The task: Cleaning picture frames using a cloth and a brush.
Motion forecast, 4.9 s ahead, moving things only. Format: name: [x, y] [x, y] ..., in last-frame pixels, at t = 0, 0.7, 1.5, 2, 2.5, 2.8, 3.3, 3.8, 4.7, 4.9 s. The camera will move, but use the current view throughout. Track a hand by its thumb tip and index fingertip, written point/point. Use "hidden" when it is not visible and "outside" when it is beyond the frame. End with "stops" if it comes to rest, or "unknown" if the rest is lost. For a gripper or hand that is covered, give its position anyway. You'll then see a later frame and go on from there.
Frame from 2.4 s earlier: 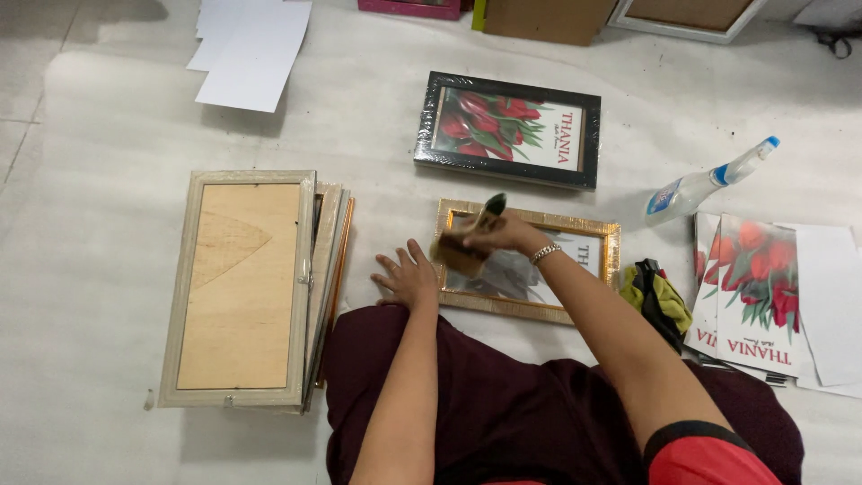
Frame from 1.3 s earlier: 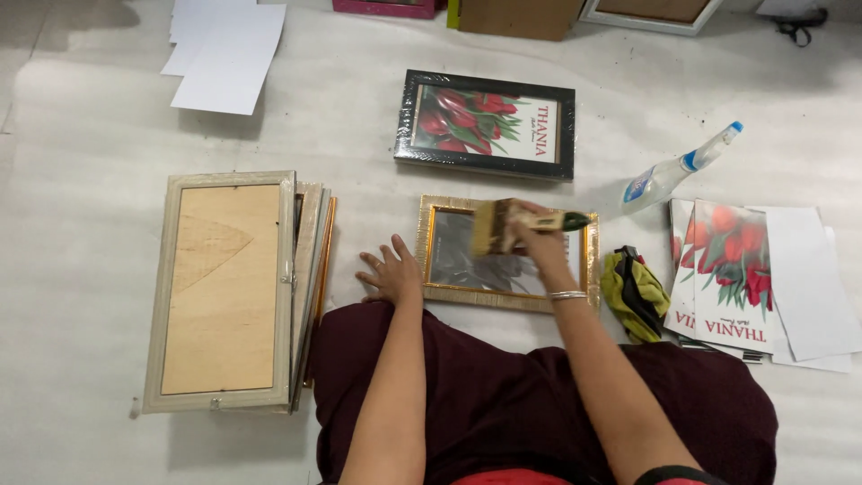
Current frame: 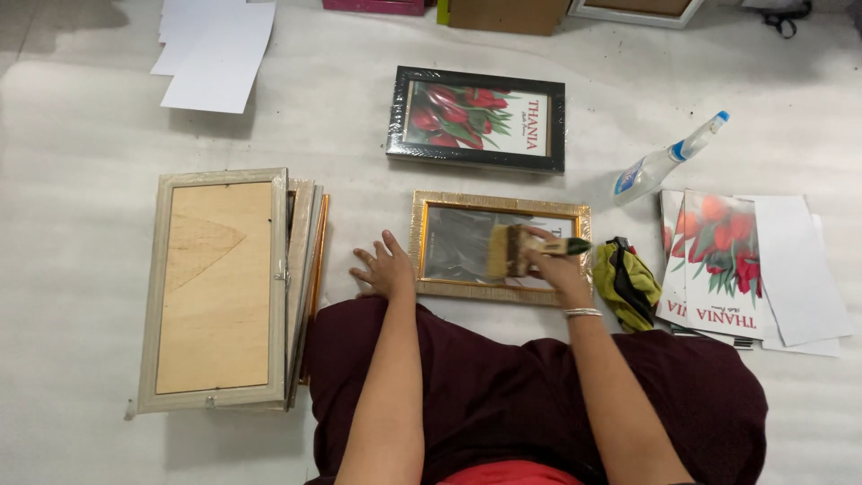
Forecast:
wide paint brush with wooden handle: [528, 251] [454, 264] [576, 242] [522, 254] [487, 254] [506, 174] [469, 182] [448, 207] [629, 214] [528, 219]
right hand: [522, 253]/[528, 226] [445, 267]/[450, 237] [579, 246]/[580, 237] [518, 260]/[519, 246] [485, 260]/[484, 246] [500, 181]/[507, 174] [461, 186]/[474, 185] [441, 206]/[451, 203] [617, 222]/[626, 226] [522, 224]/[526, 209]

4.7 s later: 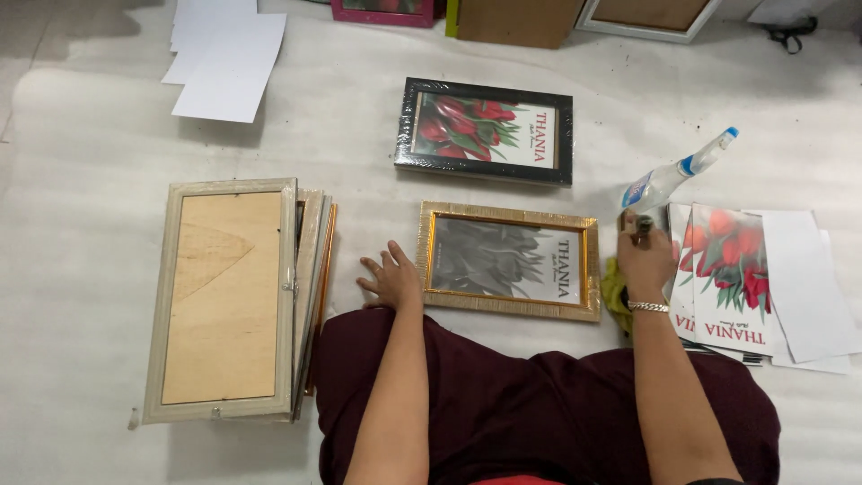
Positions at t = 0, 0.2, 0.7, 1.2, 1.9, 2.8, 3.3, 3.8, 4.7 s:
wide paint brush with wooden handle: [637, 226] [536, 230] [549, 249] [455, 260] [521, 263] [569, 282] [556, 247] [541, 208] [463, 239]
right hand: [625, 234]/[633, 239] [531, 236]/[534, 221] [548, 247]/[565, 241] [452, 263]/[456, 243] [507, 264]/[517, 264] [577, 282]/[572, 264] [556, 248]/[553, 230] [543, 215]/[542, 194] [460, 238]/[466, 229]

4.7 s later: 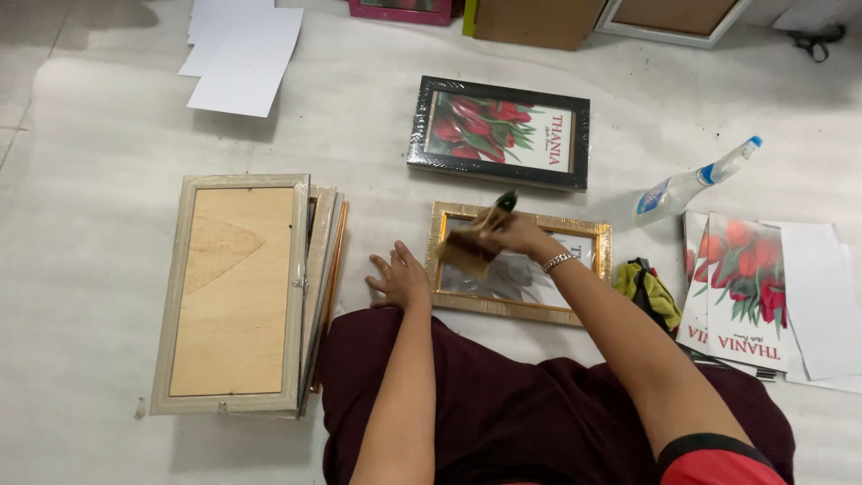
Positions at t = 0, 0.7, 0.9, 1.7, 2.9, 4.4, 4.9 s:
wide paint brush with wooden handle: [475, 240] [487, 182] [452, 206] [494, 238] [551, 276] [638, 149] [628, 162]
right hand: [473, 239]/[478, 230] [479, 185]/[484, 170] [443, 208]/[455, 200] [476, 242]/[489, 229] [560, 280]/[559, 261] [623, 172]/[619, 147] [646, 187]/[671, 197]

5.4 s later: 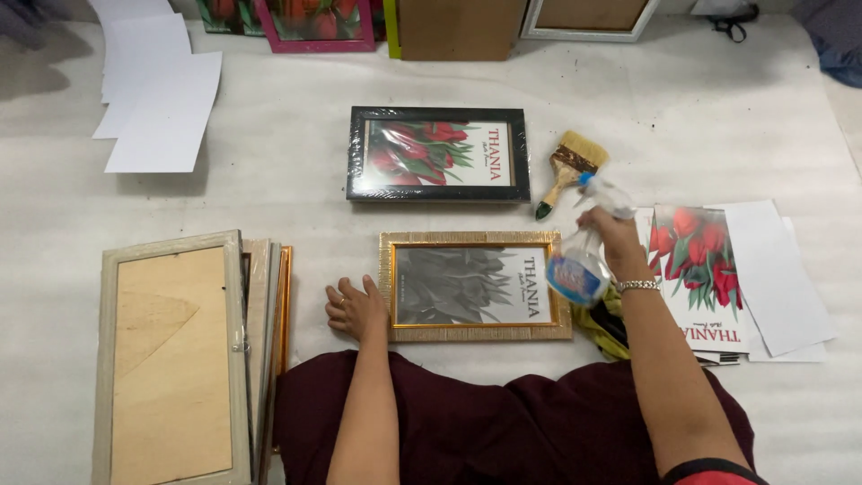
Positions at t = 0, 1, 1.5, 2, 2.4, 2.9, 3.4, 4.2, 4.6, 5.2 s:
clear spray bottle with blue nozzle: [586, 247] [597, 253] [628, 204] stops
yellow-green and black cloth: [605, 323] [605, 323] [605, 323] [573, 297] [407, 305] [526, 278] [402, 270] [401, 252] [503, 243] [389, 268]
right hand: [579, 221]/[583, 204] [587, 218]/[614, 203] [624, 220]/[652, 209] [563, 284]/[570, 263] [403, 322]/[390, 301] [520, 284]/[518, 265] [401, 284]/[393, 265] [398, 275]/[389, 250] [502, 263]/[493, 239] [397, 292]/[377, 271]

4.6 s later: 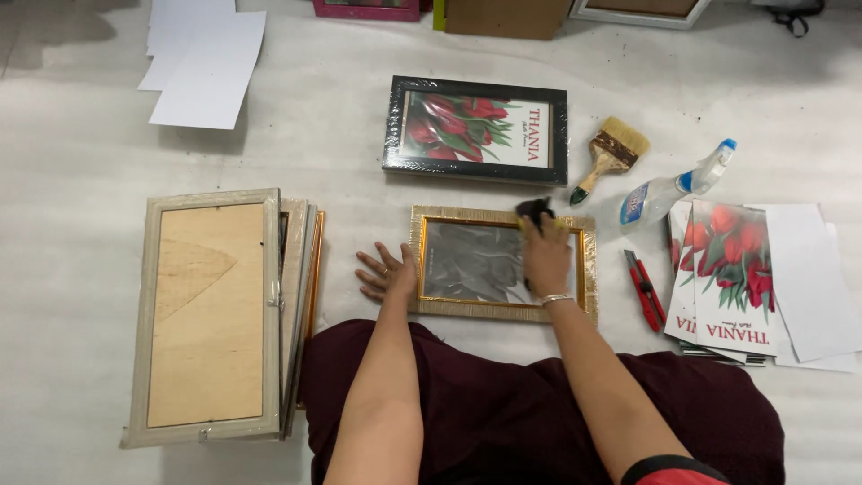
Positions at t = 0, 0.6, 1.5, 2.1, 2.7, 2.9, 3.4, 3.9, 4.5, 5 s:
yellow-green and black cloth: [539, 220] [425, 235] [429, 259] [539, 262] [498, 280] [558, 267] [430, 249] [570, 237] [426, 228] [544, 227]
right hand: [531, 242]/[524, 218] [425, 263]/[407, 241] [422, 293]/[412, 259] [527, 283]/[532, 260] [511, 306]/[500, 288] [560, 290]/[560, 276] [431, 276]/[417, 256] [560, 255]/[568, 233] [427, 254]/[414, 236] [524, 249]/[532, 225]

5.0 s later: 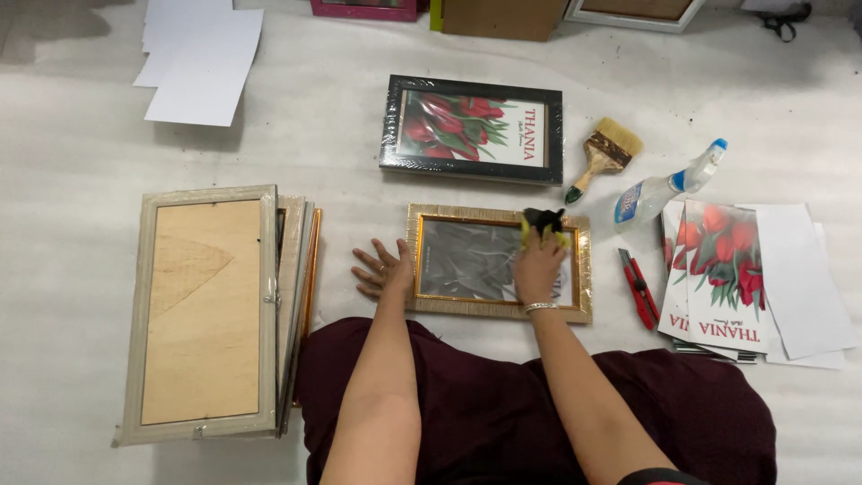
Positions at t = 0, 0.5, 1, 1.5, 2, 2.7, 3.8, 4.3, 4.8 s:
yellow-green and black cloth: [543, 228] [432, 253] [524, 239] [482, 271] [550, 288] [554, 289] [553, 271] [425, 249] [550, 234]
left hand: [401, 239]/[373, 243] [399, 239]/[373, 243] [401, 237]/[373, 242] [395, 240]/[379, 243] [458, 310]/[435, 289] [431, 325]/[410, 313] [429, 291]/[429, 288] [442, 322]/[444, 319] [403, 251]/[401, 256]
right hand: [522, 250]/[531, 225] [447, 281]/[429, 268] [506, 259]/[510, 242] [496, 296]/[483, 279] [588, 302]/[599, 284] [569, 293]/[574, 275] [564, 295]/[552, 280] [428, 271]/[417, 256] [533, 253]/[536, 233]

